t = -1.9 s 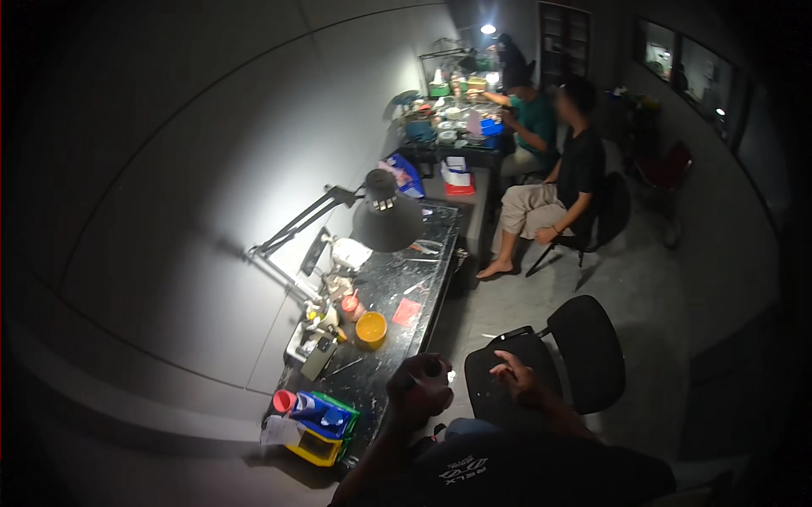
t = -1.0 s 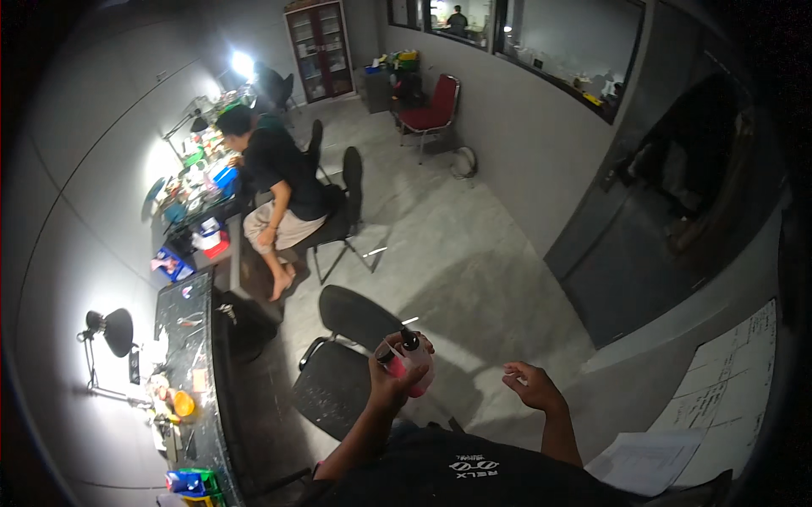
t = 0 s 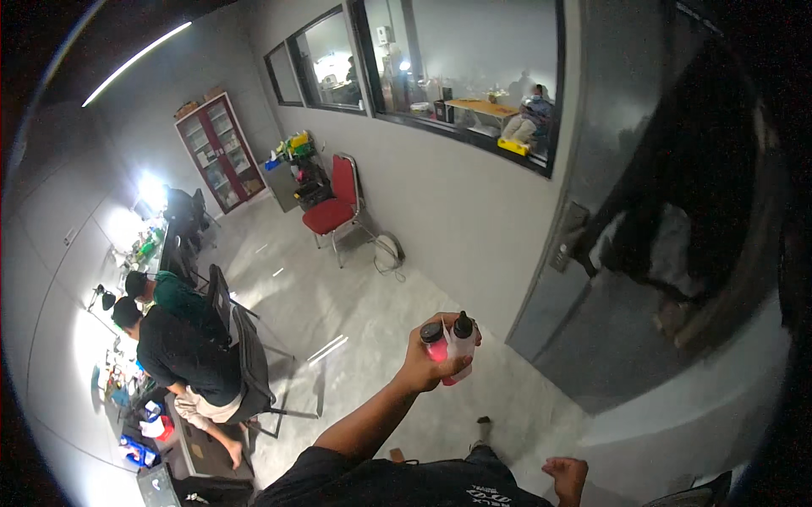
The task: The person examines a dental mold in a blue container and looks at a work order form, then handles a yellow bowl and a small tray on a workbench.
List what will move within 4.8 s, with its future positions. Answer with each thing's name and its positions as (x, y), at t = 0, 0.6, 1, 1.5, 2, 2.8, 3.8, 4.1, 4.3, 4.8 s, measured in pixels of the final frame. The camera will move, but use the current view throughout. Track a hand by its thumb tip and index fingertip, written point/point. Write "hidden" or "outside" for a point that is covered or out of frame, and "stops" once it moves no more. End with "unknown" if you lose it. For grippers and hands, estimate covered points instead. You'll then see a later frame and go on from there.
pink bottle with black cap: (436, 346) (369, 327) (316, 306) (290, 258) (276, 235) (228, 224) (208, 206) (194, 207) (190, 193) (194, 172)
clear squeeze bottle with black nozzle: (462, 343) (378, 314) (322, 294) (298, 249) (281, 227) (230, 218) (209, 204) (194, 205) (191, 190) (197, 169)
left hand: (468, 358)/(467, 327) (390, 317)/(376, 308) (329, 294)/(319, 290) (303, 250)/(297, 246) (286, 229)/(279, 227) (236, 217)/(229, 218) (212, 201)/(207, 206) (197, 202)/(191, 208) (194, 189)/(186, 190) (200, 170)/(195, 167)
right hand: (548, 463)/(550, 461) (464, 288)/(463, 279) (365, 283)/(364, 280) (364, 264)/(366, 264) (335, 229)/(337, 228) (262, 203)/(262, 205) (228, 181)/(233, 181) (221, 185)/(221, 186) (224, 172)/(224, 172) (242, 152)/(244, 154)

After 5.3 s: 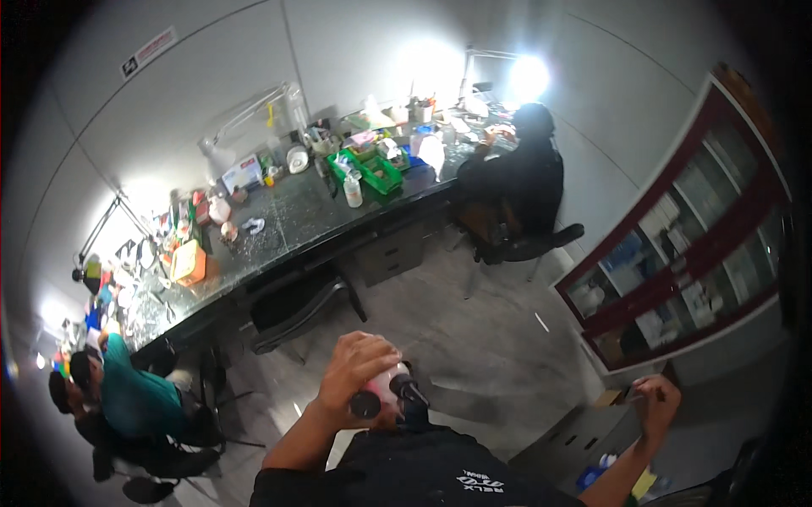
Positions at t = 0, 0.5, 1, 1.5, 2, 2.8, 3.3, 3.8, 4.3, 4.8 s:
pink bottle with black cap: (369, 401) (327, 250) (388, 147) (379, 125) (341, 123) (354, 112) (329, 133) (335, 158) (336, 163) hidden
clear squeeze bottle with black nozzle: (396, 383) (346, 212) (407, 123) (383, 101) (354, 104) (367, 101) (391, 124) (388, 129) (388, 129) hidden
left hand: (404, 398)/(399, 359) (372, 250)/(347, 215) (412, 156)/(404, 135) (394, 119)/(376, 118) (348, 115)/(340, 119) (366, 109)/(358, 108) (320, 123)/(324, 131) (338, 153)/(329, 156) (341, 161)/(335, 161) (337, 153)/(356, 151)
right hand: (644, 382)/(640, 389) (565, 281)/(573, 278) (496, 218)/(498, 218) (398, 132)/(390, 122) (378, 148)/(381, 145) (372, 120)/(369, 116) (390, 139)/(393, 134) (396, 138)/(399, 135) (408, 129)/(412, 127) (371, 165)/(352, 157)

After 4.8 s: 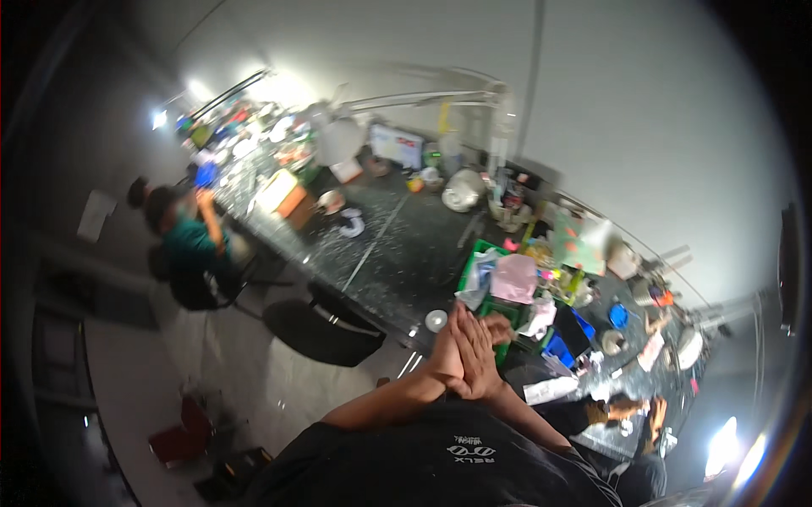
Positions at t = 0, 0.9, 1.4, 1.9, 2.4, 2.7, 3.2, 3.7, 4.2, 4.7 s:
left hand: (444, 300)/(485, 307) (265, 426)/(266, 418) (202, 423)/(206, 419) (155, 409)/(158, 407) (129, 342)/(132, 341) (126, 318)/(129, 318) (125, 273)/(128, 273) (128, 212)/(135, 210) (148, 178)/(154, 177) (175, 148)/(180, 150)
right hand: (443, 369)/(451, 327) (399, 389)/(402, 377) (313, 355)/(322, 348) (209, 340)/(214, 337) (230, 342)/(236, 343) (190, 309)/(195, 308) (163, 273)/(169, 276) (164, 223)/(166, 227) (184, 189)/(189, 192) (198, 190)/(205, 193)

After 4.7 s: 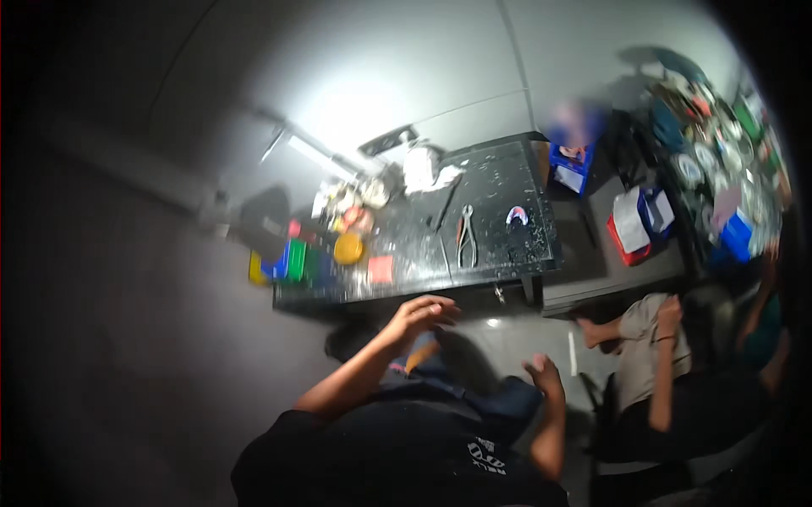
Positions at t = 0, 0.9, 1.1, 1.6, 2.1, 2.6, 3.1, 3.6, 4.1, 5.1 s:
blue bin with dental molds: (656, 215) (656, 215) (656, 215) (656, 215) (656, 215) (656, 215) (651, 234) (629, 258) (628, 258) (620, 262)
folded work order form: (658, 210) (658, 210) (658, 210) (658, 210) (658, 210) (658, 210) (658, 210) (658, 210) (658, 210) (691, 255)
left hand: (433, 311)/(448, 306) (354, 281)/(368, 279) (355, 284)/(370, 279) (355, 339)/(367, 327) unknown
right hand: (520, 364)/(531, 356) (401, 357)/(407, 357) (435, 347)/(438, 351) (470, 325)/(473, 321) (603, 271)/(622, 268) (632, 246)/(643, 244) (638, 246)/(645, 246) (609, 264)/(612, 268) (611, 261)/(615, 264) (662, 289)/(671, 275)

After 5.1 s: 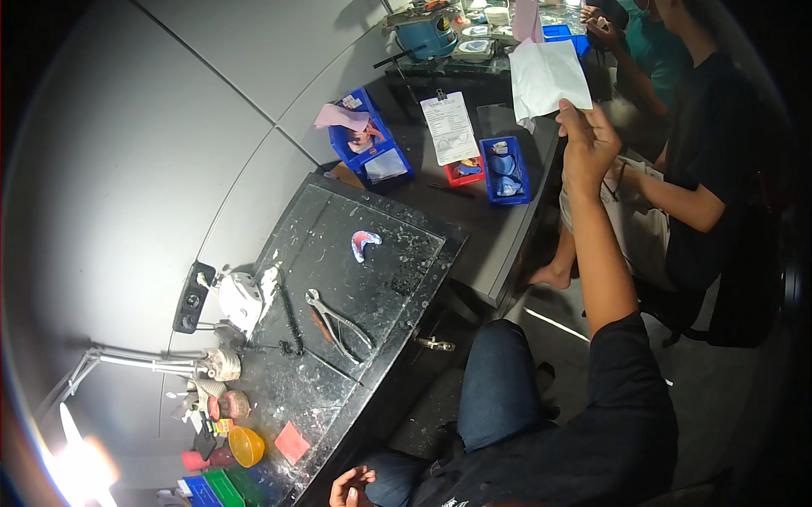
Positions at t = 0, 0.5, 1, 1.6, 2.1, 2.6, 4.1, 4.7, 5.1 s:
blue bin with dental molds: (505, 170) (505, 170) (505, 170) (524, 178) (384, 420) (377, 504) outside outside outside
folded work order form: (548, 79) (519, 86) (507, 156) (533, 169) (403, 377) outside outside outside outside
right hand: (567, 119)/(556, 103) (528, 112)/(530, 109) (497, 170)/(505, 159) (541, 179)/(549, 188) (439, 378)/(452, 374) (392, 493)/(398, 483) (432, 457)/(432, 443) (529, 418)/(495, 404) (461, 454)/(460, 446)

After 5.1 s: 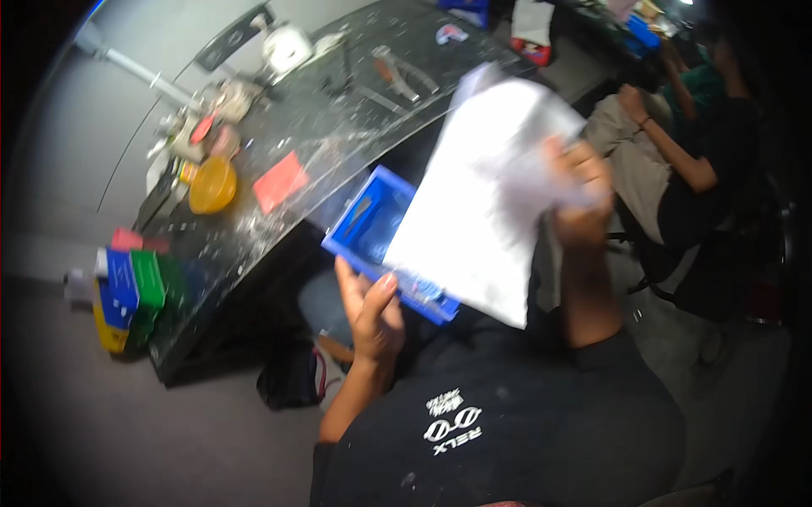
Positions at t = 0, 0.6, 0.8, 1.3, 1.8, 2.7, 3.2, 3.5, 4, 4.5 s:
blue bin with dental molds: (387, 243) (489, 157) (566, 94) (585, 63) (574, 56) stops
folded work order form: (488, 196) (539, 138) (601, 85) (592, 58) (580, 47) stops
red bin with clipped form: (532, 34) (532, 34) (532, 34) (532, 34) (530, 41) (249, 301) (210, 331) (197, 325) (173, 268) (175, 258)
left hand: (386, 282)/(357, 231) (432, 240)/(403, 196) (408, 234)/(398, 200) (370, 254)/(366, 239) (351, 267)/(346, 255) (290, 329)/(285, 300) (253, 361)/(243, 351) (225, 370)/(216, 358) (185, 301)/(176, 295) (192, 293)/(182, 285)
right hand: (542, 158)/(535, 159) (528, 178)/(546, 194) (587, 130)/(590, 143) (586, 80)/(599, 87) (546, 63)/(555, 72) (331, 282)/(317, 270) (294, 327)/(254, 302) (366, 242)/(348, 215) (515, 173)/(534, 153) (498, 121)/(508, 119)

